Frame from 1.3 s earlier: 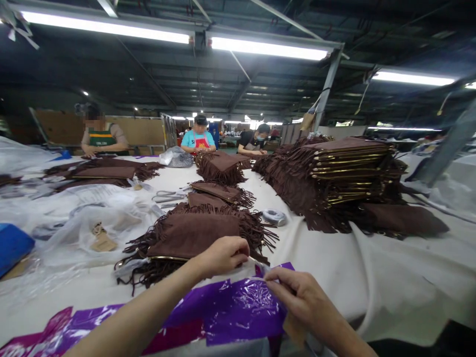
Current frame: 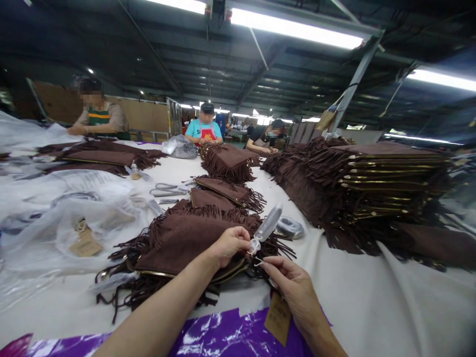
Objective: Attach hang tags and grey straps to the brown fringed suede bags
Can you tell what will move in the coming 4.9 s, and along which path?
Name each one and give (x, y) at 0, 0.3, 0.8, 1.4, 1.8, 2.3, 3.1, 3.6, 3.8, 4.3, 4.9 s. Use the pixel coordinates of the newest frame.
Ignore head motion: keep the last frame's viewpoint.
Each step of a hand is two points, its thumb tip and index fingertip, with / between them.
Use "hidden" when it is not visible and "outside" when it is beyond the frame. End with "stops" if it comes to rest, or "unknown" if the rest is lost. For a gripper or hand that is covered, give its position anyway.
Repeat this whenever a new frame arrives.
kraft paper hang tag: (278, 317) (279, 314) (280, 311) (288, 323) (290, 324) (300, 337) (279, 316) (281, 319) (275, 313) (259, 301) (250, 304)
left hand: (256, 249)/(247, 241) (255, 247)/(247, 239) (255, 247)/(247, 240) (257, 257)/(253, 250) (241, 264)/(250, 261) (240, 262)/(243, 266) (243, 260)/(247, 261) (238, 261)/(241, 261) (238, 260)/(240, 261) (234, 255)/(234, 253) (242, 293)/(257, 301)
right hand: (262, 263)/(261, 263) (261, 260)/(259, 264) (259, 255)/(259, 263) (255, 267)/(253, 251) (254, 273)/(251, 273) (260, 275)/(254, 270) (244, 262)/(243, 269) (243, 264)/(241, 267) (244, 261)/(243, 268) (257, 256)/(256, 253) (264, 284)/(254, 266)

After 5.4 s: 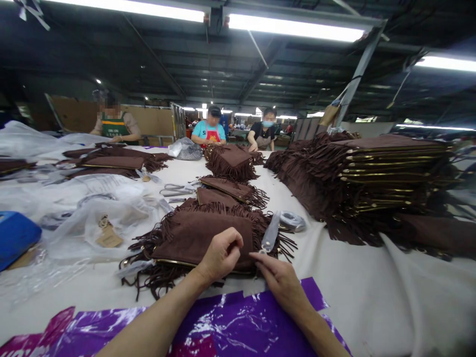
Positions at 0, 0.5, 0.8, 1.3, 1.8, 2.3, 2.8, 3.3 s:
kraft paper hang tag: (257, 266) (261, 250) (270, 248) (246, 244) (250, 244) (258, 246) (258, 245) (254, 256)
left hand: (234, 250)/(241, 253) (258, 281)/(256, 283) (254, 256)/(252, 259) (240, 238)/(237, 239) (243, 243)/(242, 240) (239, 255)/(246, 253) (234, 245)/(238, 236) (251, 250)/(255, 242)
right hand: (257, 263)/(246, 256) (265, 252)/(260, 249) (270, 248)/(267, 249) (246, 245)/(243, 250) (248, 246)/(250, 256) (256, 244)/(257, 254) (258, 244)/(260, 232) (255, 250)/(247, 246)

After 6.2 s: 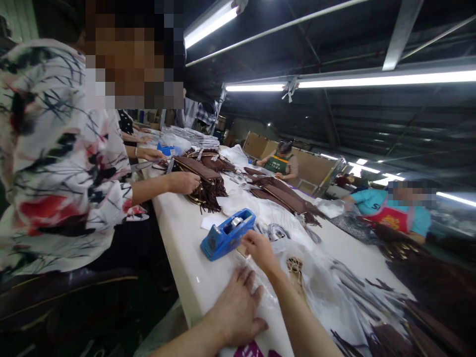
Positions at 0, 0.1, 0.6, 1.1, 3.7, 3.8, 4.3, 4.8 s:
small clear plastic film piece: (241, 244) (260, 232) (301, 296) (337, 269) hidden hidden hidden hidden
left hand: (274, 330)/(265, 287) (273, 330)/(265, 288) (262, 323)/(266, 294) (245, 272)/(248, 281) unknown
right hand: (244, 236)/(245, 244) (272, 229)/(267, 237) (324, 290)/(312, 295) (359, 257)/(347, 261) unknown

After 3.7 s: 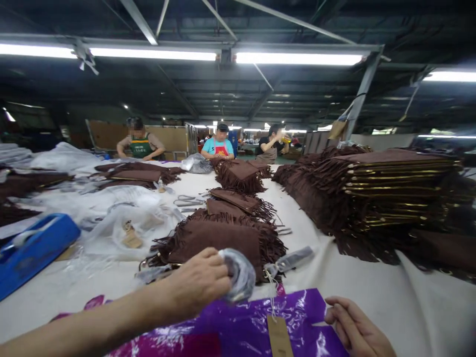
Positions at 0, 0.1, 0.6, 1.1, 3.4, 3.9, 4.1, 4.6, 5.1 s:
brown fringed suede bag: (219, 246) (219, 246) (226, 252) (230, 248) (219, 242) (221, 241) (222, 239) (220, 238) (230, 243)
coiled grey wrapped strap with gold clasp: (237, 275) (203, 303) (187, 299) (173, 296) (173, 296) (173, 296) (173, 296) (173, 296) (175, 291)
small clear plastic film piece: hidden (321, 326) (247, 304) hidden hidden hidden hidden hidden hidden
left hand: (225, 293)/(221, 296) (195, 318)/(191, 321) (199, 280)/(200, 271) (204, 234)/(205, 236) unknown

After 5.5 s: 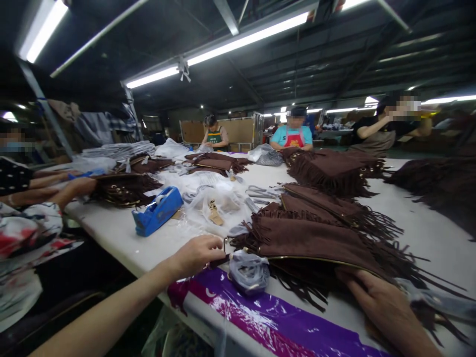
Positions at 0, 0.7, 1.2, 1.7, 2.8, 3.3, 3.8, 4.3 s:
brown fringed suede bag: (312, 248) (309, 245) (305, 244) (306, 247) (302, 248) (305, 256) (301, 253) (301, 250)
coiled grey wrapped strap with gold clasp: (249, 271) (251, 276) (279, 293) (289, 296) (299, 301) (300, 306) (295, 300) (293, 301)
left hand: (218, 255)/(227, 261) (233, 272)/(238, 282) (325, 262)/(319, 268) (327, 260)/(330, 264) (338, 245)/(334, 253) (337, 257)/(337, 267) (330, 247)/(333, 254) (333, 246)/(332, 250)
right hand: (342, 276)/(338, 276) (345, 272)/(336, 276) (345, 280)/(342, 289) (349, 274)/(352, 285) (378, 282)/(374, 286) (389, 287)/(371, 281) (386, 281)/(366, 261) (388, 287)/(360, 275)

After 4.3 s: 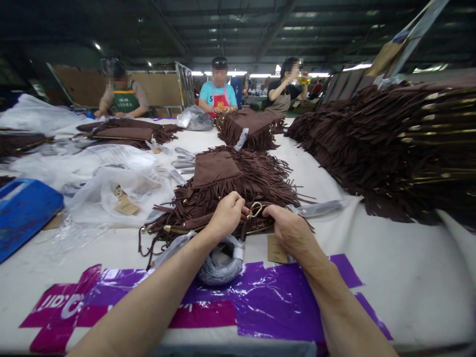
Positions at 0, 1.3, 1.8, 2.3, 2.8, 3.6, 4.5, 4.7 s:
coiled grey wrapped strap with gold clasp: (220, 261) (221, 265) (221, 263) (223, 268) (224, 268) (224, 269) (227, 270) (229, 269)
left hand: (244, 202)/(243, 206) (240, 204)/(241, 212) (249, 204)/(248, 210) (249, 214)/(253, 220) (249, 217)/(254, 222) (249, 218)/(253, 225) (246, 219)/(250, 215) (245, 217)/(248, 215)
right hand: (278, 220)/(263, 219) (268, 211)/(257, 208) (265, 209)/(264, 211) (254, 213)/(259, 210) (255, 215)/(257, 216) (254, 212)/(256, 218) (253, 213)/(254, 220) (252, 214)/(254, 221)

